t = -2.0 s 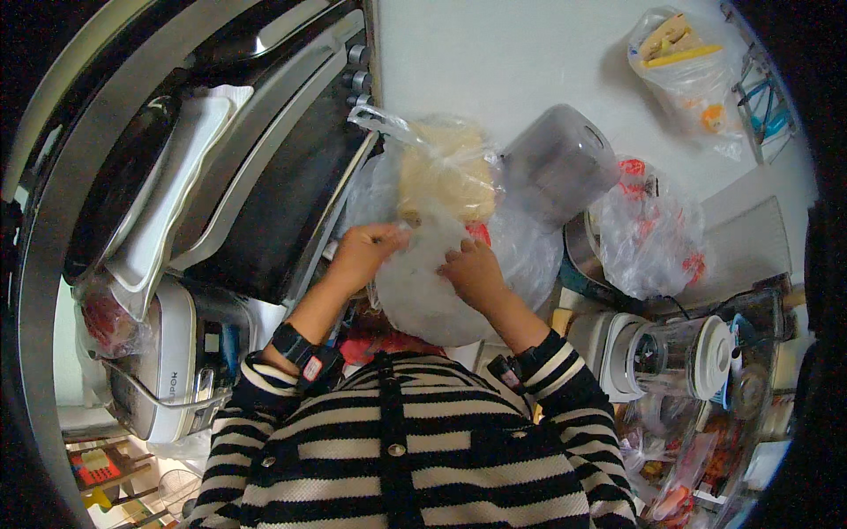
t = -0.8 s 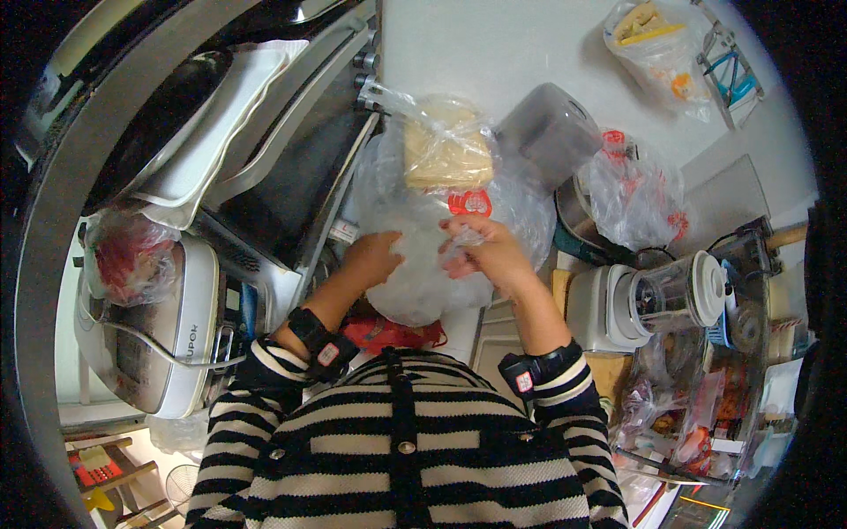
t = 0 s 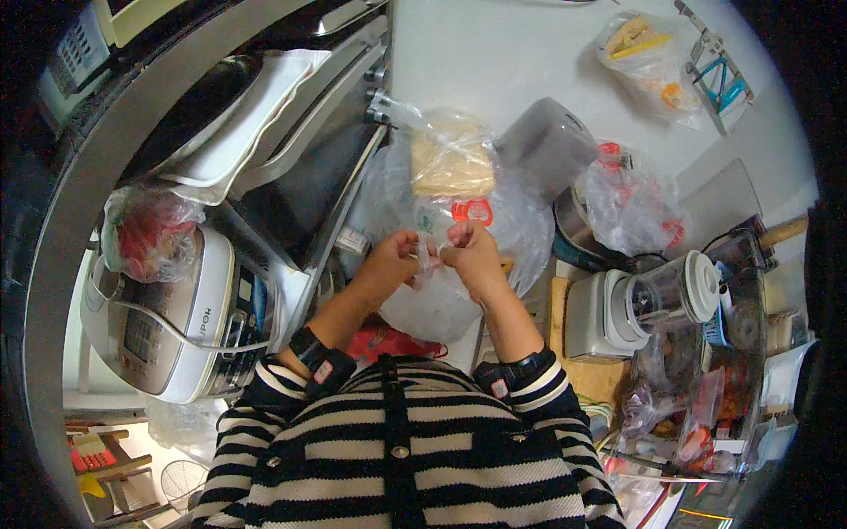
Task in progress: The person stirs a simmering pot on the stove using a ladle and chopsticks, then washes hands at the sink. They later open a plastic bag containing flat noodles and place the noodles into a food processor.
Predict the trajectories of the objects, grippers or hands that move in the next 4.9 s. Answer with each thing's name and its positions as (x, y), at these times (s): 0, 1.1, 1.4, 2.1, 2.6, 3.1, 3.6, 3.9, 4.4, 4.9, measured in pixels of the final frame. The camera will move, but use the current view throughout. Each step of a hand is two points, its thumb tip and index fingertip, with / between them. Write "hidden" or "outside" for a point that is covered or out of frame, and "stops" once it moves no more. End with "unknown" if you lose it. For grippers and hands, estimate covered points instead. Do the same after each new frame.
translucent plastic bag with green print: (429, 291) (464, 300) (453, 277) (484, 302) (460, 303) (470, 311) (475, 240) (471, 251) (535, 221) (555, 151)
left hand: (431, 260)/(428, 243) (433, 256)/(434, 240) (408, 228)/(422, 226) (443, 239)/(447, 247) (436, 256)/(442, 246) (431, 254)/(443, 246) (401, 211)/(407, 216) (394, 216)/(400, 225) (495, 245)/(477, 189) (510, 189)/(497, 153)
right hand: (440, 249)/(446, 234) (467, 233)/(467, 228) (467, 249)/(475, 240) (458, 237)/(458, 234) (448, 258)/(451, 249) (444, 261)/(435, 253) (524, 235)/(526, 234) (530, 257)/(529, 263) (555, 233)/(551, 227) (535, 195)/(567, 165)

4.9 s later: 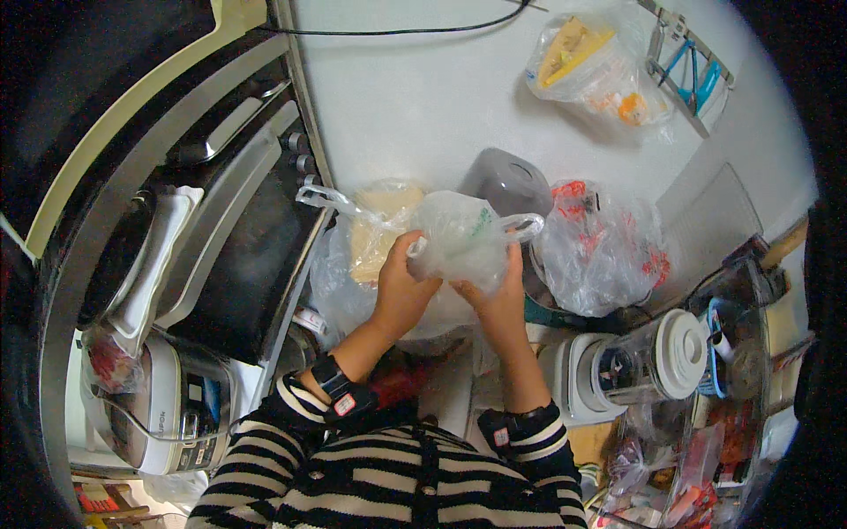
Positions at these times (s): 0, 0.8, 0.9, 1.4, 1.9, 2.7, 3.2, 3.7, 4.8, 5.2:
translucent plastic bag with green print: (459, 241) (337, 99) (332, 97) (318, 109) (342, 121) stops
gray translucent blender cover: (506, 189) (506, 189) (506, 189) (506, 189) (506, 189) (502, 213) (498, 193) (525, 216) (573, 265) (575, 269)
left hand: (437, 276)/(419, 237) (353, 155)/(325, 131) (351, 156)/(324, 131) (353, 173)/(329, 144) (374, 172)/(364, 142) (516, 205)/(512, 173) (504, 174)/(498, 129) (522, 183)/(522, 132) (577, 263)/(586, 194) (581, 272)/(591, 202)
right hand: (461, 281)/(502, 235) (353, 123)/(363, 112) (351, 120)/(359, 109) (325, 132)/(326, 116) (429, 177)/(441, 162) (644, 416)/(671, 411) (608, 385)/(666, 393) (680, 366)/(669, 353) (692, 313)/(687, 306) (694, 316)/(693, 302)

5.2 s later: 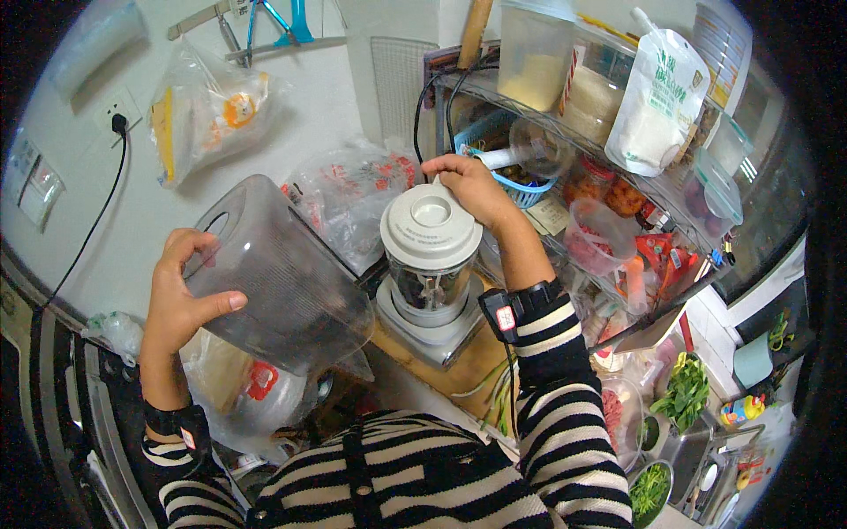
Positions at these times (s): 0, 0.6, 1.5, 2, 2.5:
gray translucent blender cover: (278, 278) (285, 278) (322, 285) (320, 273) (278, 190)
left hand: (239, 300)/(211, 247) (249, 300)/(220, 245) (289, 341)/(267, 242) (298, 336)/(264, 233) (236, 261)/(179, 126)
right hand: (434, 176)/(425, 167) (402, 220)/(423, 190) (445, 167)/(430, 182) (462, 165)/(445, 175) (502, 194)/(495, 188)

